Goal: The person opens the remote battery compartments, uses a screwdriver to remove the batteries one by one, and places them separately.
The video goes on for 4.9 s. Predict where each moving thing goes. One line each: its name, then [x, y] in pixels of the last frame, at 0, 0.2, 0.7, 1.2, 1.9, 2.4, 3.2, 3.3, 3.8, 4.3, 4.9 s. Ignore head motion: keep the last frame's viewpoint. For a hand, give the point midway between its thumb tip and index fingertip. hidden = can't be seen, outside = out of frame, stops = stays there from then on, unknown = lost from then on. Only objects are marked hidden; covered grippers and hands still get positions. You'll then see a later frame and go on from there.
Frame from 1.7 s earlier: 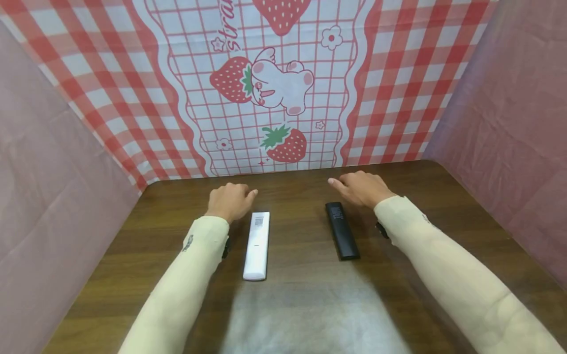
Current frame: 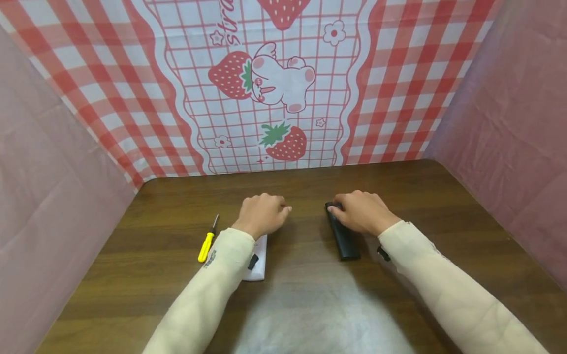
left hand: [293, 206] [298, 207] [307, 208] [319, 213] [338, 218] [343, 219] [345, 218] [346, 218] [344, 219] [345, 217] [340, 214]
right hand: [336, 206] [337, 208] [340, 215] [347, 218] [347, 224] [350, 229] [349, 239] [349, 239] [348, 237] [350, 236] [350, 232]

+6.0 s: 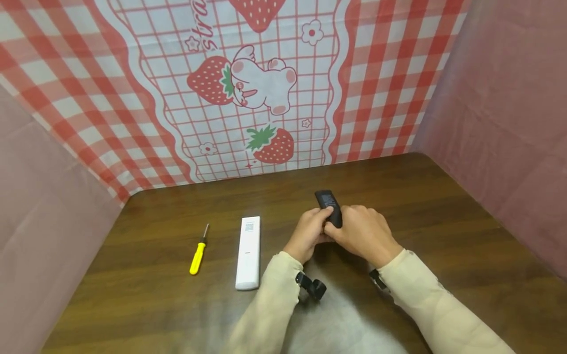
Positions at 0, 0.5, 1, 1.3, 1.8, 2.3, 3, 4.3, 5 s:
black remote control: [334, 215] [328, 216] [323, 219] [323, 218] [315, 216] [312, 214] [318, 216] stops
left hand: [339, 208] [335, 203] [331, 201] [330, 201] [318, 195] [312, 192] [322, 193] stops
right hand: [342, 225] [337, 228] [330, 229] [330, 226] [330, 205] [331, 213] [327, 209] [326, 211] [323, 214]

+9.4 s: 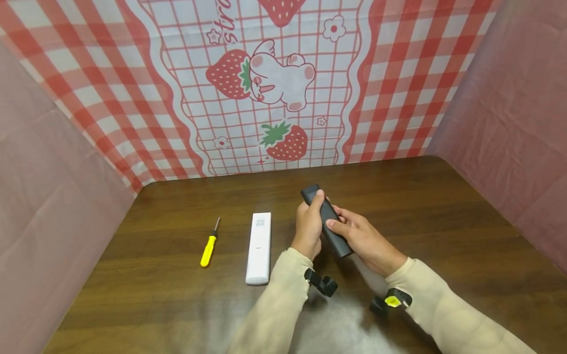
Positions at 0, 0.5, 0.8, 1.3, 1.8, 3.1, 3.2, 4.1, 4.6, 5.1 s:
left hand: [330, 194] [330, 195] [325, 194] [317, 193] [316, 193] [316, 193] [316, 193] [317, 194] [315, 193] [312, 192]
right hand: [332, 214] [332, 215] [334, 216] [334, 218] [332, 224] [335, 222] [335, 223] stops

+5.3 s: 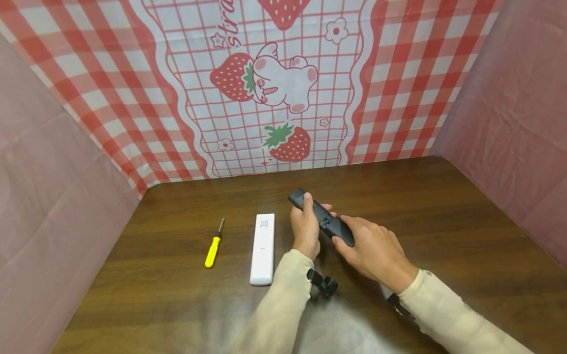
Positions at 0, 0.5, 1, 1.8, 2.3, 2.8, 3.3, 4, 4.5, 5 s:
black battery cover: [343, 232] [346, 232] [351, 230] [369, 229] [380, 232] [387, 236] [388, 240] [389, 241] [389, 240] hidden
left hand: [316, 194] [318, 194] [317, 195] [319, 195] [318, 195] [320, 196] [321, 197] [322, 197] [324, 197] [327, 197]
right hand: [342, 227] [344, 226] [349, 224] [367, 222] [378, 228] [390, 235] [391, 240] [391, 243] [390, 240] [381, 226]

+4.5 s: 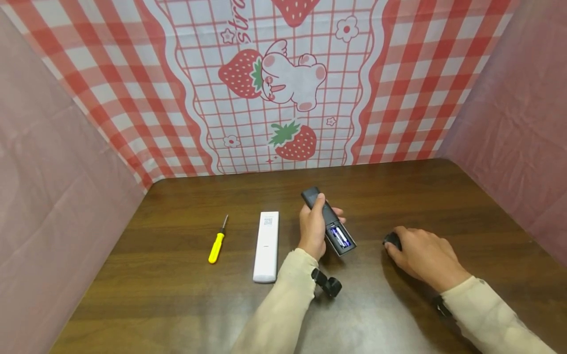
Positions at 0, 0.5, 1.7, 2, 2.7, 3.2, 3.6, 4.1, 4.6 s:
black remote control: [329, 219] [331, 221] [333, 223] [333, 225] [334, 225] [334, 225] [333, 224] [337, 225] [342, 224]
right hand: [394, 242] [386, 227] [355, 211] [351, 207] [343, 206] [339, 211] [336, 212] [333, 210] [340, 204]

